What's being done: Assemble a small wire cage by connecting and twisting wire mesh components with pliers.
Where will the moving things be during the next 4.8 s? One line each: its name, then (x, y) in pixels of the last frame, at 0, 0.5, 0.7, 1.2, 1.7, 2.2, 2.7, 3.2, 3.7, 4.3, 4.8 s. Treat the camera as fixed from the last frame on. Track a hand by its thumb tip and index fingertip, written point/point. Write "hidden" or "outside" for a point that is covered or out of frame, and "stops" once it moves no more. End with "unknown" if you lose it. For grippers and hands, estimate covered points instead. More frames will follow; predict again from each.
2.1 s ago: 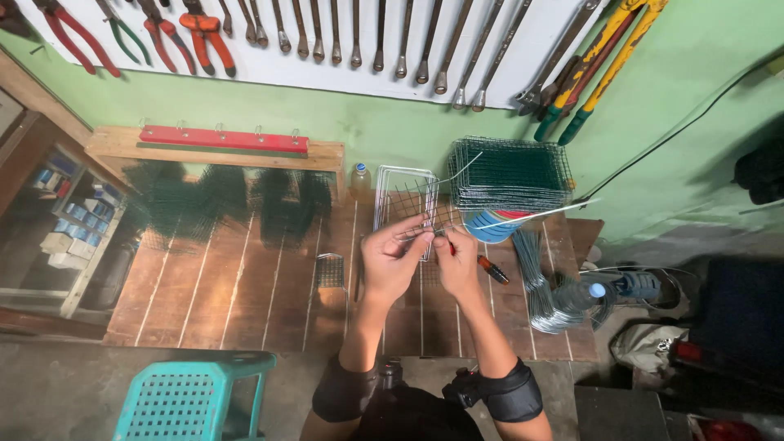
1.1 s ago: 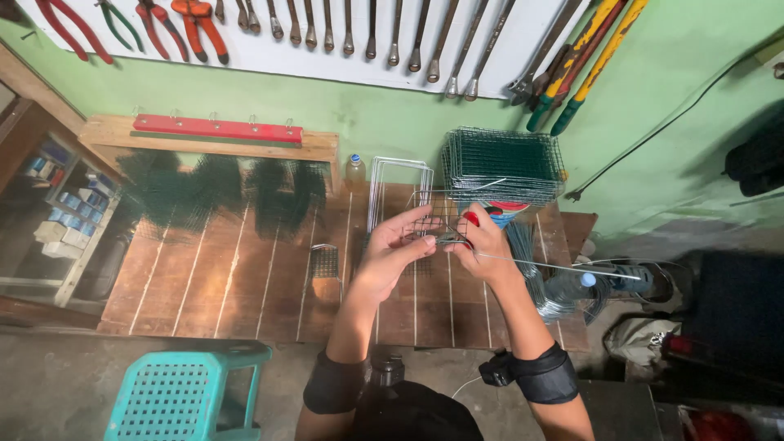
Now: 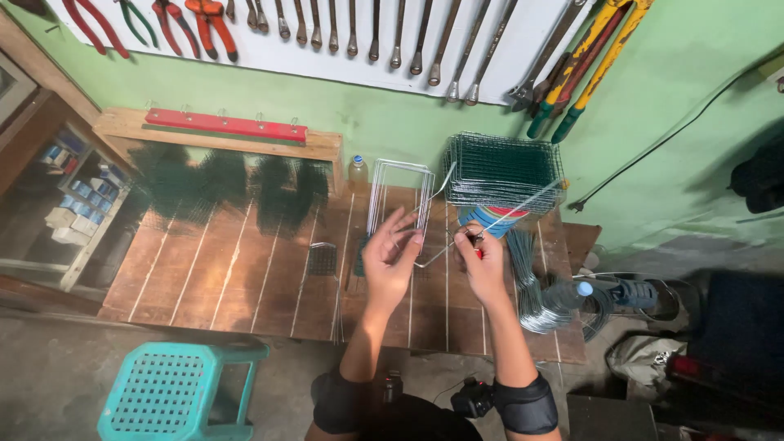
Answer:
red-handled pliers: (475, 246) (479, 237) (459, 250) (475, 248) (459, 251) (479, 253) (478, 253) (440, 256) (428, 263) (431, 260) (457, 256)
bent wire frame with small mesh panel: (441, 227) (428, 233) (422, 222) (438, 218) (421, 218) (433, 223) (429, 230) (417, 210) (416, 213) (419, 229) (428, 228)
left hand: (417, 240)/(402, 209) (415, 250)/(409, 227) (416, 243)/(406, 220) (426, 251)/(418, 216) (413, 239)/(401, 218) (417, 246)/(417, 226) (423, 253)/(431, 239) (414, 240)/(416, 224) (412, 242)/(412, 221) (412, 246)/(423, 237) (417, 256)/(419, 227)
right hand: (459, 237)/(457, 242) (461, 226)/(456, 228) (439, 249)/(446, 245) (457, 238)/(465, 252) (440, 240)/(446, 248) (458, 243)/(462, 251) (458, 244)/(464, 255) (437, 252)/(431, 262) (431, 247)/(423, 266) (430, 243)/(426, 268) (434, 258)/(446, 242)

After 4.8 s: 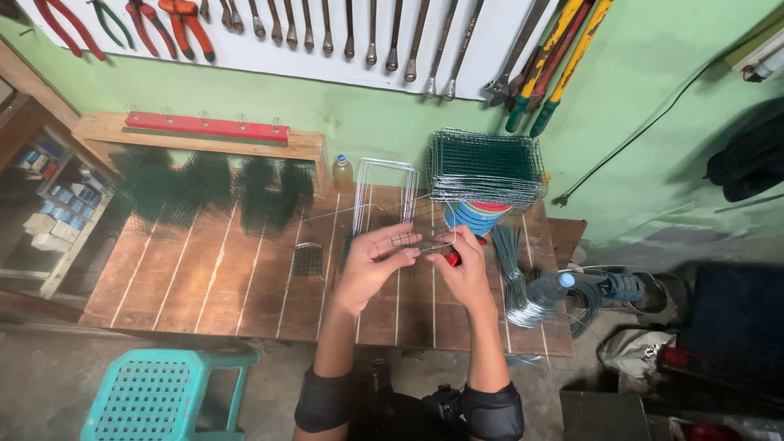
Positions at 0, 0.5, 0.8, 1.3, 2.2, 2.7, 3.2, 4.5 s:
red-handled pliers: (448, 254) (453, 258) (447, 256) (441, 256) (417, 243) (396, 240) (389, 246) (404, 249)
bent wire frame with small mesh panel: (419, 227) (424, 230) (423, 229) (419, 226) (387, 219) (373, 221) stops
left hand: (409, 254)/(410, 225) (413, 258)/(418, 229) (416, 260)/(421, 231) (417, 256)/(416, 224) (375, 243)/(378, 215) (351, 245)/(357, 208) (351, 243)/(352, 211) (348, 243)/(353, 218)
right hand: (426, 256)/(438, 240) (433, 265)/(444, 248) (424, 266)/(436, 245) (421, 259)/(430, 252) (394, 250)/(407, 231) (376, 261)/(384, 242) (368, 249)/(384, 244) (397, 231)/(401, 243)

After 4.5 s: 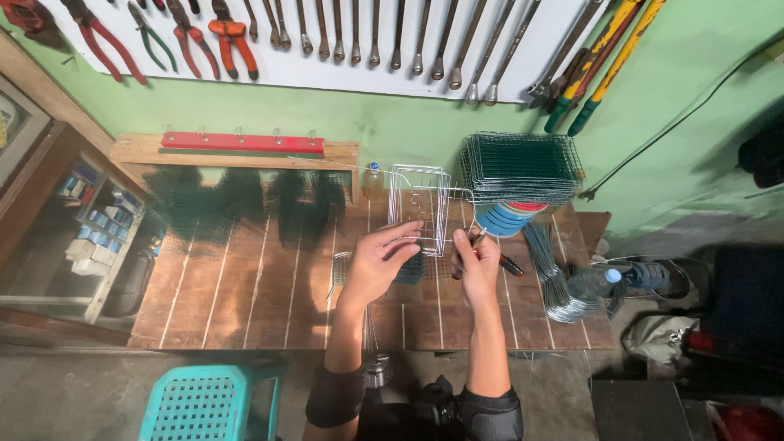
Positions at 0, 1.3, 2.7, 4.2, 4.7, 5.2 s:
red-handled pliers: (467, 251) (461, 255) (456, 260) (449, 253) (449, 256) (443, 256)
bent wire frame with small mesh panel: (439, 222) (440, 219) (434, 222) (430, 221) (425, 221) (423, 221)
left hand: (415, 248)/(418, 223) (418, 246)/(412, 218) (425, 250)/(421, 220) (419, 253)/(407, 216) (418, 253)/(399, 217) (415, 250)/(398, 216)
right hand: (458, 233)/(463, 245) (455, 235)/(456, 251) (449, 239)/(451, 257) (437, 240)/(436, 254) stops

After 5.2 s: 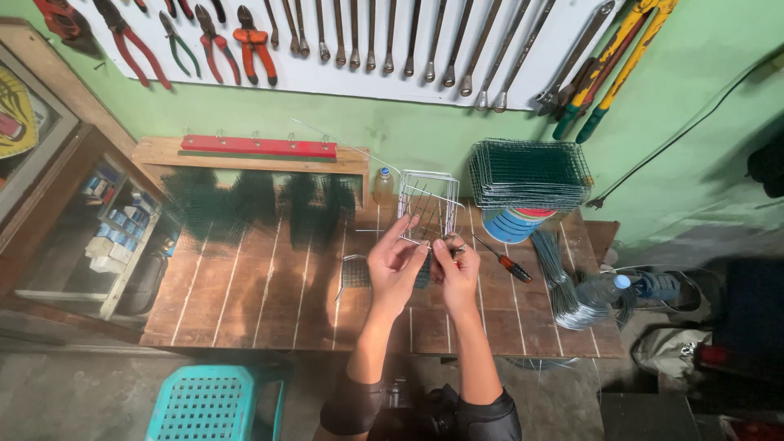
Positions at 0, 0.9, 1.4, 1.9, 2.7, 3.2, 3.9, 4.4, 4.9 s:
red-handled pliers: (450, 255) (449, 254) (444, 260) (487, 258) (477, 260) (486, 264) (478, 266) stops
bent wire frame with small mesh panel: (430, 220) (431, 221) (428, 222) (437, 278) (429, 243) (433, 221) (441, 217) (435, 221) (434, 218)
left hand: (423, 248)/(407, 216) (416, 245)/(406, 217) (416, 244)/(404, 215) (416, 279)/(423, 253) (403, 238)/(397, 217) (427, 255)/(426, 228) (422, 245)/(416, 225) (417, 243)/(412, 230) (424, 253)/(422, 223)
right hand: (439, 242)/(438, 255) (436, 245)/(442, 262) (426, 255)/(434, 268) (480, 243)/(471, 235) (458, 252)/(459, 256) (476, 241)/(474, 251) (471, 248)/(471, 255) (463, 249)/(462, 257) (467, 246)/(464, 254)

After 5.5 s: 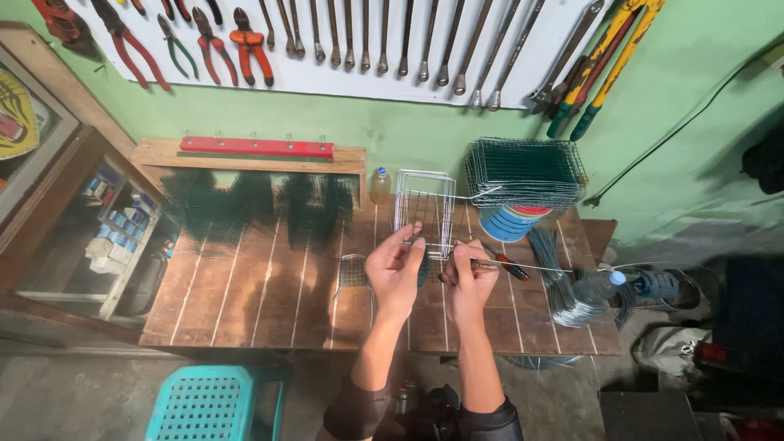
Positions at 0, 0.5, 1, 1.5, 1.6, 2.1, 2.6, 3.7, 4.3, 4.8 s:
red-handled pliers: (469, 266) (470, 264) (462, 264) (461, 265) (460, 265) (460, 264) (457, 269) (454, 268) (457, 268) (472, 264)
bent wire frame with small mesh panel: (430, 220) (427, 216) (417, 218) (414, 221) (414, 220) (411, 220) (411, 222) (406, 224) (411, 223) (425, 223)
left hand: (420, 243)/(413, 225) (438, 254)/(429, 222) (428, 246)/(416, 221) (438, 254)/(425, 220) (437, 254)/(427, 222) (432, 253)/(415, 217) (427, 249)/(415, 220) (423, 249)/(410, 222) (428, 253)/(418, 220) (388, 235)/(382, 212)
right hand: (459, 249)/(458, 256) (462, 244)/(460, 256) (451, 248)/(448, 251) (452, 246)/(450, 254) (453, 247)/(450, 257) (449, 248)/(446, 258) (443, 251)/(438, 255) (439, 251)/(434, 253) (449, 248)/(446, 257) (455, 248)/(455, 237)

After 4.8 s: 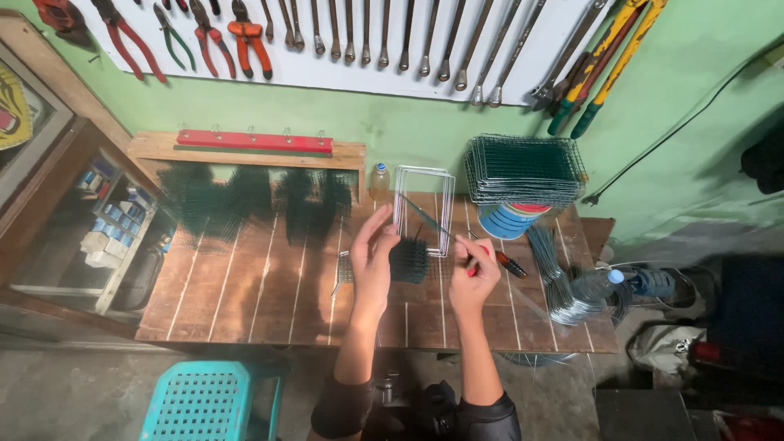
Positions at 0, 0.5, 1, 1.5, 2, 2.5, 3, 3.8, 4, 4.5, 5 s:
red-handled pliers: (474, 263) (485, 274) (467, 279) (450, 272) (387, 263) (363, 289) (354, 288) (348, 292) (349, 289) (349, 277) (373, 228)
bent wire frame with small mesh panel: (429, 220) (417, 240) (421, 232) (412, 238) (357, 235) (343, 256) (345, 262) (345, 263) (345, 258) (331, 257) (331, 257)
left hand: (392, 232)/(386, 208) (396, 239)/(391, 213) (402, 248)/(396, 225) (392, 251)/(388, 232) (339, 255)/(334, 226) (333, 276)/(331, 250) (333, 277)/(336, 260) (335, 280)/(334, 262) (338, 277)/(334, 257) (310, 279)/(299, 263) (291, 237)/(271, 219)
right hand: (457, 246)/(458, 236) (475, 256)/(479, 247) (449, 274)/(447, 262) (431, 266)/(433, 267) (375, 262)/(388, 273) (354, 296)/(362, 278) (352, 298)/(363, 276) (349, 302)/(366, 277) (349, 297)/(365, 275) (340, 278)/(341, 272) (360, 231)/(350, 208)

